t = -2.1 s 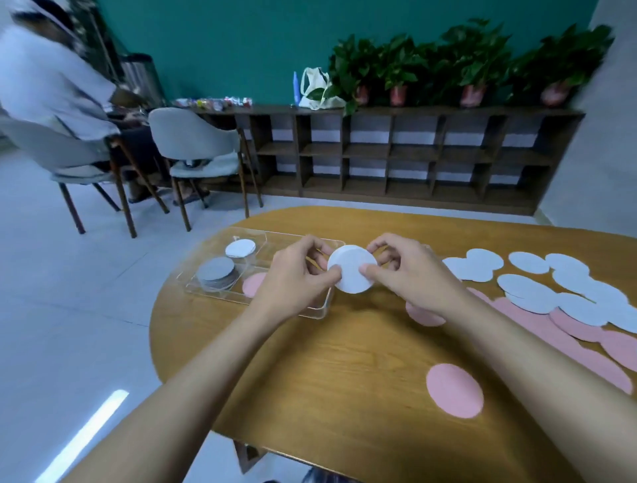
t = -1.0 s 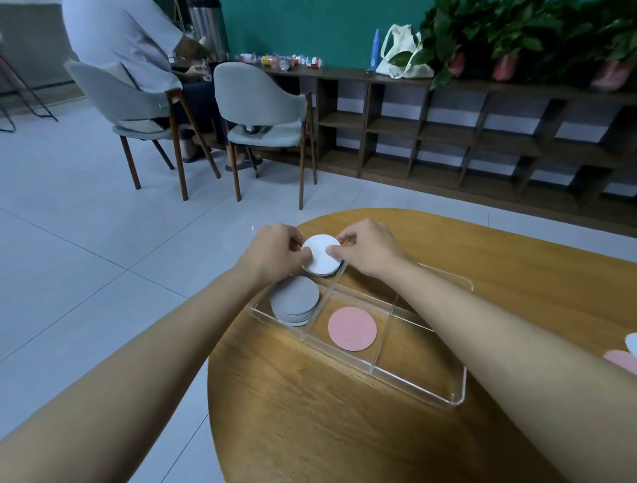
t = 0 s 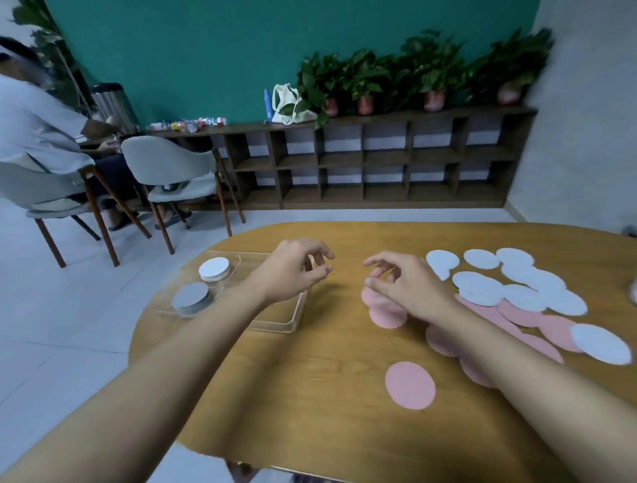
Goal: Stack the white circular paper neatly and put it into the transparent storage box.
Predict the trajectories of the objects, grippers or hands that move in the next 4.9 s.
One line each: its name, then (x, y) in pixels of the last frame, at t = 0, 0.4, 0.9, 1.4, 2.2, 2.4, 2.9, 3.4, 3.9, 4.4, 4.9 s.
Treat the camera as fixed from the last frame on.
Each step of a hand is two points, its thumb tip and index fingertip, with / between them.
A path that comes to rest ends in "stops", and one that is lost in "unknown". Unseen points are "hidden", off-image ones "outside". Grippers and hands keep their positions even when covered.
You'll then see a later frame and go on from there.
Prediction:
stack of white paper circles: (525, 297) (525, 297) (525, 297) (555, 280) (553, 277) (547, 281) (550, 280) (558, 280) (550, 285) stops
white paper circle: (476, 283) (476, 283) (476, 283) (476, 283) (476, 283) (476, 283) (490, 295) (495, 289) (507, 287) hidden hidden
white paper circle: (482, 295) (482, 295) (482, 295) (482, 295) (482, 295) (482, 295) (482, 295) (482, 295) (482, 295) (487, 301) (482, 278)
left hand: (330, 267)/(332, 260) (426, 286)/(426, 280) (483, 296)/(480, 275) (488, 295)/(482, 289) (501, 306)/(492, 282) (499, 306)/(490, 287) (498, 302)/(491, 304) (489, 281)/(488, 286) (496, 282)/(495, 285) (510, 311)/(486, 292) (486, 274)/(471, 283)
right hand: (367, 281)/(363, 268) (472, 303)/(468, 288) (526, 304)/(520, 282) (516, 303)/(514, 279) (544, 284)/(539, 277) (545, 287)/(539, 284) (548, 287)/(538, 277) (557, 285)/(547, 273) (543, 286)/(525, 277) (545, 290)/(535, 273) (546, 290)/(537, 273)

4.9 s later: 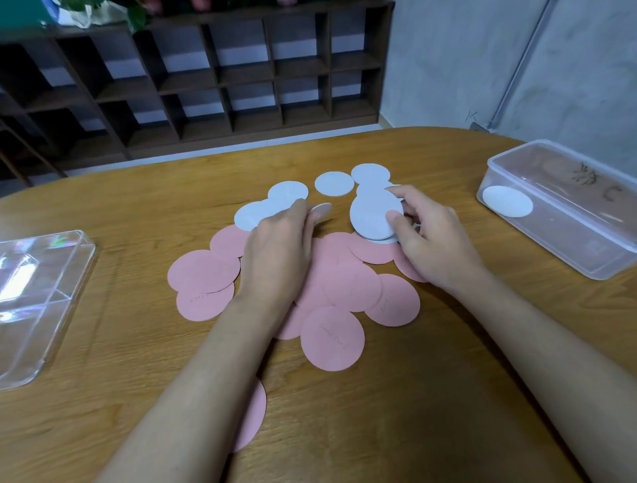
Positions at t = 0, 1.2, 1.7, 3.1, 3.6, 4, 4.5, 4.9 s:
stack of white paper circles: (376, 214) (351, 225) (362, 220) stops
white paper circle: (320, 212) (351, 225) hidden hidden hidden hidden hidden hidden
white paper circle: (273, 210) (273, 210) (280, 215) (351, 220) hidden hidden hidden hidden
white paper circle: (249, 216) (249, 216) (249, 216) (249, 216) (249, 216) (270, 220) (275, 206) (302, 219)
left hand: (319, 206)/(309, 221) (342, 221)/(343, 209) (284, 226)/(268, 226) (331, 216)/(334, 202) (338, 219)/(334, 217) (282, 220)/(266, 202) (264, 195)/(265, 210) (286, 189)/(287, 218)
right hand: (393, 210)/(383, 190) (371, 226)/(354, 205) (380, 218)/(368, 197) (390, 210)/(370, 191) (376, 221)/(359, 202) (378, 218)/(366, 198) stops

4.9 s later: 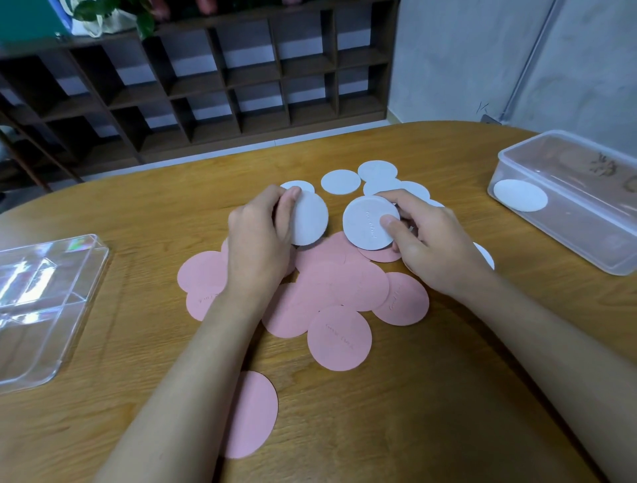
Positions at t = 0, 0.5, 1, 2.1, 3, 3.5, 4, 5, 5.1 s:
stack of white paper circles: (370, 222) (378, 217) (359, 220) (374, 217) (383, 213) (372, 209) (384, 206) (395, 198) (395, 197)
white paper circle: (308, 218) (355, 220) (359, 220) hidden hidden hidden hidden hidden hidden
white paper circle: (299, 187) (299, 187) (299, 187) (302, 197) (346, 207) (372, 208) hidden hidden hidden
left hand: (291, 189)/(292, 217) (337, 212)/(339, 219) (340, 212)/(339, 212) (310, 206)/(292, 186) (321, 191)/(330, 204) (345, 207)/(348, 206) (355, 216)/(345, 193) (341, 184)/(330, 191) (332, 185)/(328, 184)
right hand: (387, 215)/(374, 196) (396, 206)/(377, 187) (377, 214)/(362, 200) (391, 209)/(380, 190) (394, 206)/(384, 189) (385, 204)/(378, 186) (400, 203)/(389, 184) (411, 196)/(406, 172) (410, 196)/(405, 172)

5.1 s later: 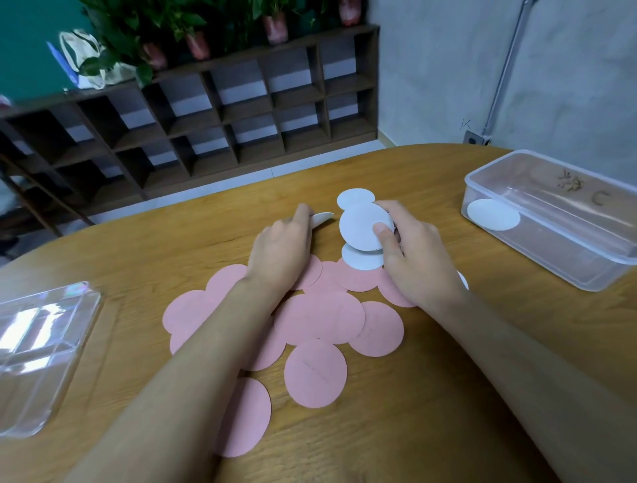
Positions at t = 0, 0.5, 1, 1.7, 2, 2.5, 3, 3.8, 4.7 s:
stack of white paper circles: (366, 227) (365, 233) (346, 241) (389, 218) (388, 221) (375, 229) (358, 244) (452, 237) (426, 253)
white paper circle: (321, 219) (326, 242) (342, 239) hidden hidden hidden hidden hidden hidden
white paper circle: (362, 259) (362, 259) (362, 260) (362, 261) (360, 248) (351, 241) (361, 243) hidden hidden
white paper circle: (463, 281) (463, 281) (463, 281) (463, 281) (463, 281) (463, 281) (453, 292) (437, 308) (395, 279)
left hand: (307, 219)/(304, 217) (305, 237)/(315, 230) (322, 238)/(326, 230) (369, 275)/(354, 256) (348, 249)/(351, 257) (331, 245)/(335, 237) (337, 242)/(330, 225) (439, 329)/(432, 291) (388, 274)/(383, 269)
right hand: (380, 225)/(375, 202) (379, 227)/(365, 208) (367, 225)/(350, 209) (402, 215)/(392, 193) (401, 217)/(386, 194) (389, 225)/(365, 208) (366, 234)/(355, 207) (464, 232)/(456, 216) (441, 245)/(416, 222)

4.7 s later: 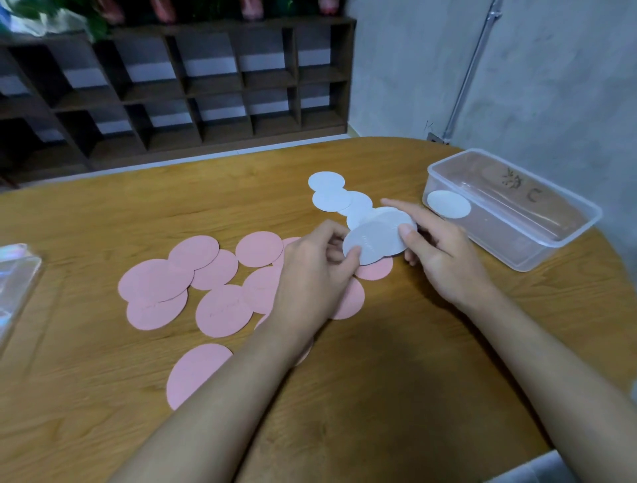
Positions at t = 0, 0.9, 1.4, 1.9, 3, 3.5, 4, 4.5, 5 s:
stack of white paper circles: (391, 231) (408, 214) (419, 210) (420, 210) (395, 218) (400, 214) stops
white paper circle: (360, 218) (360, 218) (379, 222) (378, 226) (388, 222) hidden hidden hidden hidden
white paper circle: (329, 199) (329, 199) (329, 199) (329, 199) (329, 199) (329, 199) (333, 213) (345, 230) (355, 216)
left hand: (355, 248)/(352, 244) (357, 254)/(358, 247) (384, 242)/(369, 208) (383, 226)/(363, 219) (369, 218)/(365, 201) (359, 221)/(342, 196) (357, 233)/(332, 210) (357, 230)/(337, 213) (344, 201)/(343, 209)
right hand: (404, 225)/(384, 202) (419, 218)/(415, 193) (430, 214)/(428, 189) (432, 213)/(431, 188) (425, 215)/(395, 192) (413, 216)/(405, 193) (417, 213)/(414, 190) (415, 215)/(412, 192) (415, 215)/(410, 193)

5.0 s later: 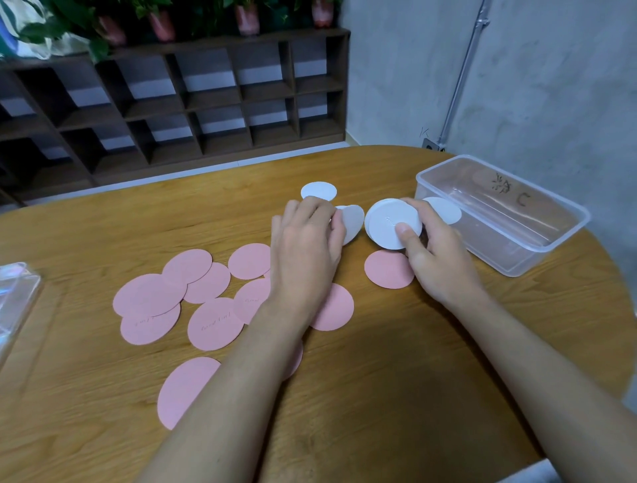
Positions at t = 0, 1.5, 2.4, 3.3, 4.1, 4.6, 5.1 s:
stack of white paper circles: (392, 223) (403, 220) (405, 222) (389, 226) (394, 224) stops
white paper circle: (356, 212) (345, 217) (348, 213) (378, 229) hidden hidden hidden
white paper circle: (318, 191) (318, 191) (318, 191) (318, 191) (318, 191) (325, 192) (329, 202)
left hand: (332, 212)/(332, 220) (362, 237)/(355, 213) (354, 211)/(331, 223) (365, 229)/(362, 224) (352, 225)/(353, 204) (335, 209)/(318, 186) (339, 204)/(324, 193)
right hand: (403, 224)/(398, 202) (410, 223)/(412, 195) (414, 223)/(418, 198) (413, 221)/(390, 200) (408, 224)/(407, 190) stops

